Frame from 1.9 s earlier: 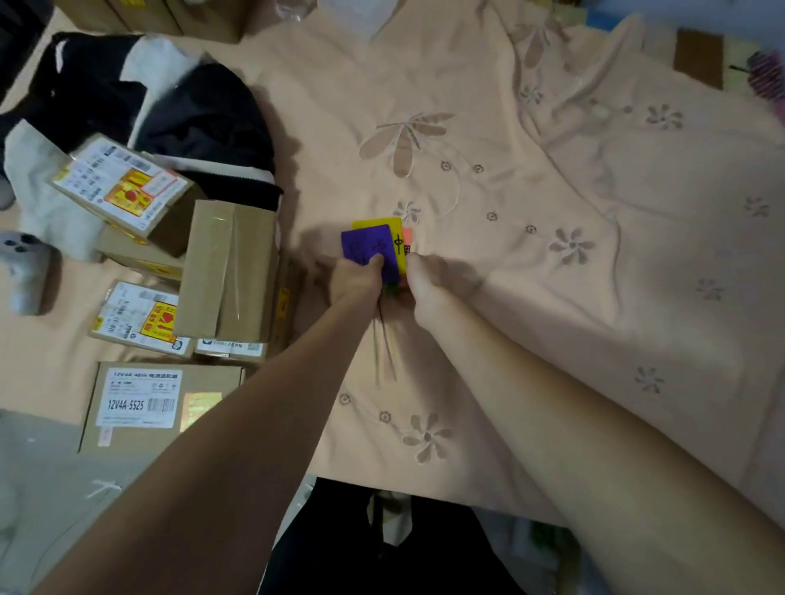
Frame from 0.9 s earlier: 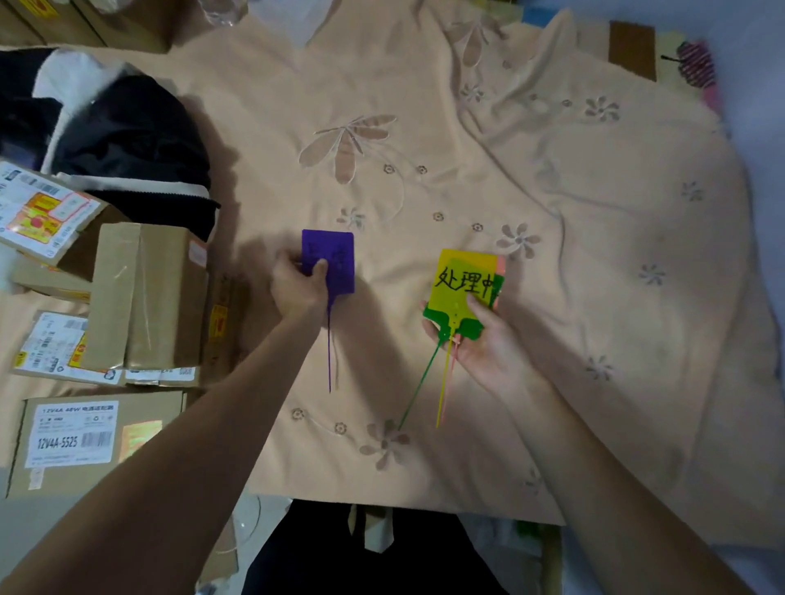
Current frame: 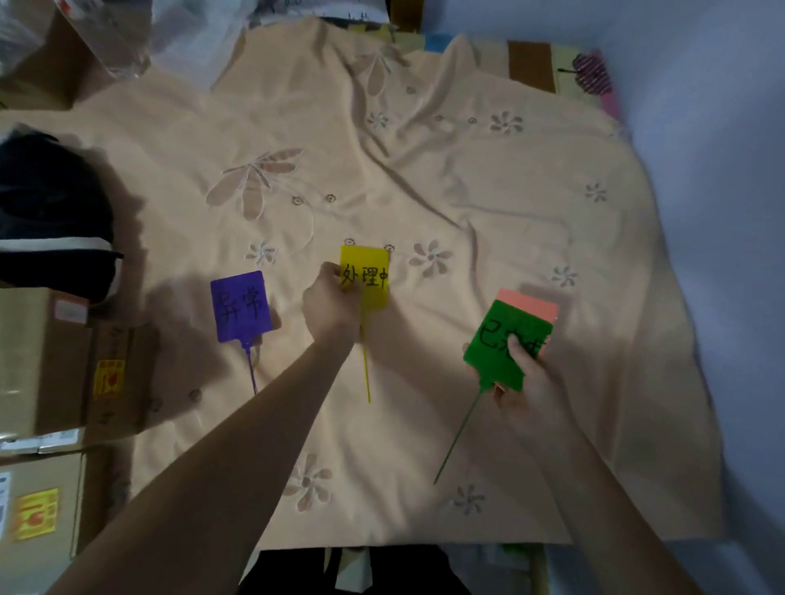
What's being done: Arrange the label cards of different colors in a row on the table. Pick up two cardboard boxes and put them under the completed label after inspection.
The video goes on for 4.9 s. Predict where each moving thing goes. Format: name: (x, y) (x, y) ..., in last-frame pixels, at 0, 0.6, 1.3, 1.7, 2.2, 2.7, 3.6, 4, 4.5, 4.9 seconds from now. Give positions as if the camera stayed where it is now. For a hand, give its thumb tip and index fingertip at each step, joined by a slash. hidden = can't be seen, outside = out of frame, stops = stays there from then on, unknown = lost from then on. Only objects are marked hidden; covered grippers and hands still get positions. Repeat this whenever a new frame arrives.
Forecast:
green label tag: (507, 345) (464, 310) (474, 280) stops
pink label tag: (530, 309) (540, 316) (599, 298) stops
small taped box with white shipping label: (41, 362) (41, 362) (41, 362) (41, 362) (41, 362) (50, 348) (177, 371) (141, 357) (236, 362) (383, 349)
small box marked 4004 with fragile sticker: (108, 386) (108, 386) (108, 386) (108, 386) (108, 386) (108, 386) (90, 359) (76, 353) (170, 356) (266, 361)
left hand: (356, 283)/(344, 276) (449, 323)/(448, 328) (457, 283)/(431, 296) (334, 370)/(315, 411) outside outside (66, 415)/outside outside/(2, 349) (104, 452)/(101, 345) (227, 404)/(191, 354)
right hand: (503, 340)/(496, 330) (526, 326)/(517, 321) (600, 310)/(604, 304) (619, 296)/(639, 310) (220, 353)/(223, 341) outside/(50, 347) (122, 386)/(176, 366) (41, 421)/(106, 327) (160, 404)/(226, 303) (362, 394)/(346, 316)

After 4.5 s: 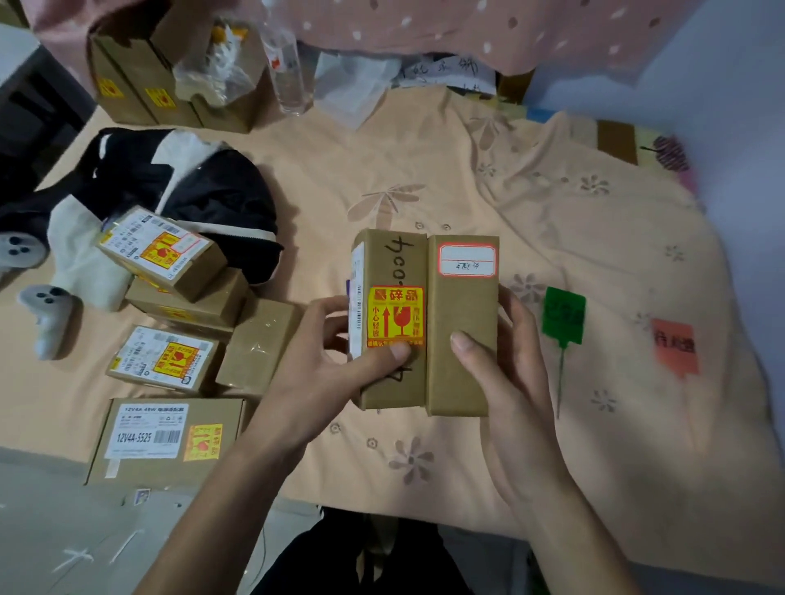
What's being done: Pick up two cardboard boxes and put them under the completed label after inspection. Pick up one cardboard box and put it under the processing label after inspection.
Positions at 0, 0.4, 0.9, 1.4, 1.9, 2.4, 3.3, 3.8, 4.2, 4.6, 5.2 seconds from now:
small taped box with white shipping label: (462, 325) (571, 331) (603, 368) (567, 445) (627, 415) (539, 356) stops
small box marked 4004 with fragile sticker: (390, 319) (482, 328) (521, 351) (514, 432) (569, 405) (496, 366) (492, 362) stops
small taped box with fragile sticker: (260, 346) (260, 346) (260, 346) (260, 346) (260, 346) (260, 346) (264, 330) (336, 332) (428, 444) (517, 457) (516, 451)
left hand: (409, 361)/(369, 300) (467, 349)/(522, 297) (513, 386)/(499, 367) (535, 459)/(514, 411) (597, 436)/(568, 394) (491, 381)/(490, 376) (250, 354)/(238, 355) (274, 358)/(278, 339) (407, 416)/(405, 411) (451, 478)/(461, 481) (261, 449)/(266, 456)
right hand: (452, 335)/(482, 280) (584, 349)/(555, 302) (610, 390)/(632, 324) (564, 451)/(586, 412) (620, 431)/(658, 389) (526, 372)/(551, 329) (259, 347)/(270, 345) (330, 337)/(329, 326) (413, 456)/(446, 409) (467, 483)/(541, 462) (381, 438)/(377, 426)

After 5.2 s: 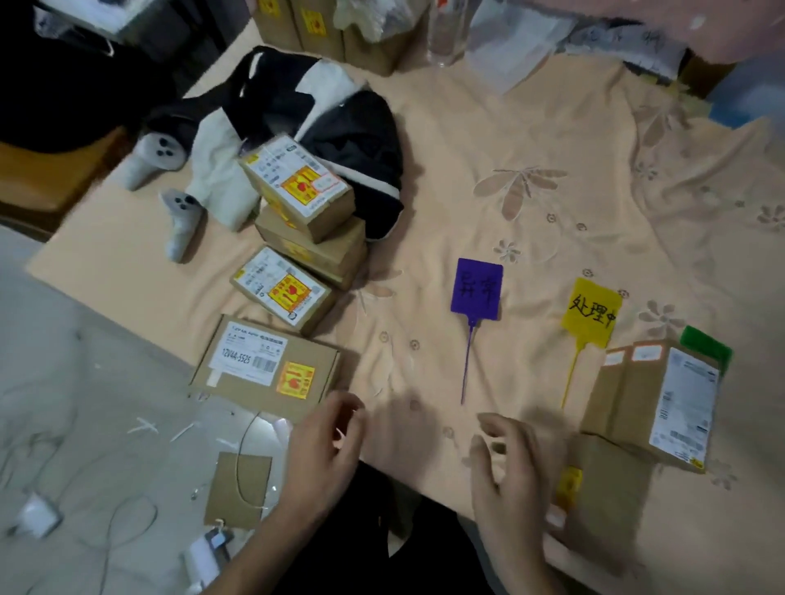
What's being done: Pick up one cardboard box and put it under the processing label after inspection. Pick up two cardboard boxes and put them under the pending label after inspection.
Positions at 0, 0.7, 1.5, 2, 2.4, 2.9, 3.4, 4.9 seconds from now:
purple label tag: (477, 290) (477, 290) (477, 290) (477, 290) (477, 290) (477, 290) (475, 267) hidden
wide flat box labeled 12V4A-5525: (270, 371) (324, 406) (536, 359) (555, 395) (548, 383) (508, 394) (498, 367) (492, 372)
small box with fragile and status stickers on its shipping label: (298, 184) (298, 184) (298, 184) (298, 184) (298, 184) (298, 184) (298, 184) (442, 216)
small box with several fragile stickers: (312, 243) (312, 243) (312, 243) (312, 243) (312, 243) (312, 243) (312, 243) (487, 326)
left hand: (360, 409)/(364, 418) (270, 380)/(253, 362) (514, 453)/(463, 319) (568, 465)/(547, 366) (508, 409)/(530, 373) (465, 369)/(471, 350) (460, 319)/(457, 314) (423, 259)/(422, 241)
right hand: (482, 439)/(477, 424) (374, 412)/(372, 403) (614, 344)/(559, 339) unknown

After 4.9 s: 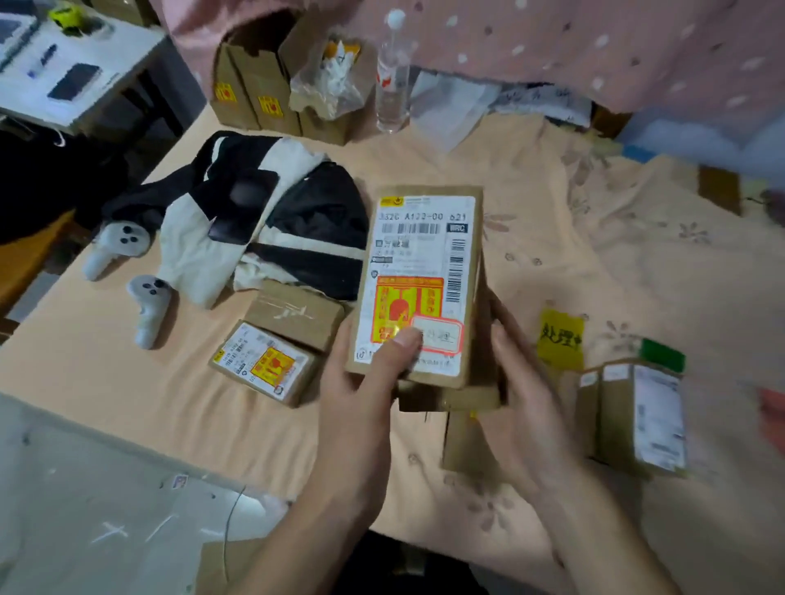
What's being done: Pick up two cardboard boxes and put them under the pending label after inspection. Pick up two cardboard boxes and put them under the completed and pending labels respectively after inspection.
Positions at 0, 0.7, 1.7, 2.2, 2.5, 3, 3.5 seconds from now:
small box with fragile and status stickers on its shipping label: (417, 285) outside outside outside outside outside outside
small box with several fragile stickers: (472, 374) outside outside outside outside outside hidden
left hand: (412, 338)/(405, 313) (770, 480)/(758, 451) outside (779, 463)/(730, 458) outside outside (480, 424)/(491, 417)
right hand: (486, 322)/(472, 285) outside outside outside outside outside (660, 376)/(637, 349)

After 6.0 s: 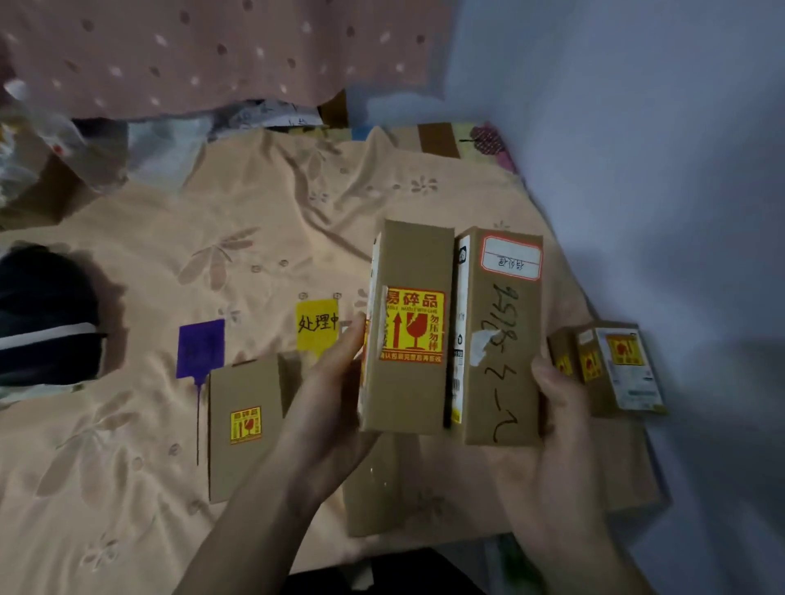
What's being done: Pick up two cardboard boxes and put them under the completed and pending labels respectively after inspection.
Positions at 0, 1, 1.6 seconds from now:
small box marked 4-4 with fragile stickers: (407, 326) (485, 348) (500, 384)
small taped box marked 2-3-8156: (499, 336) (584, 370) (570, 483)
left hand: (366, 315)/(409, 317) (445, 351)/(482, 359) (486, 381)/(505, 369)
right hand: (546, 374)/(493, 325) (618, 408)/(595, 369) (550, 500)/(586, 461)

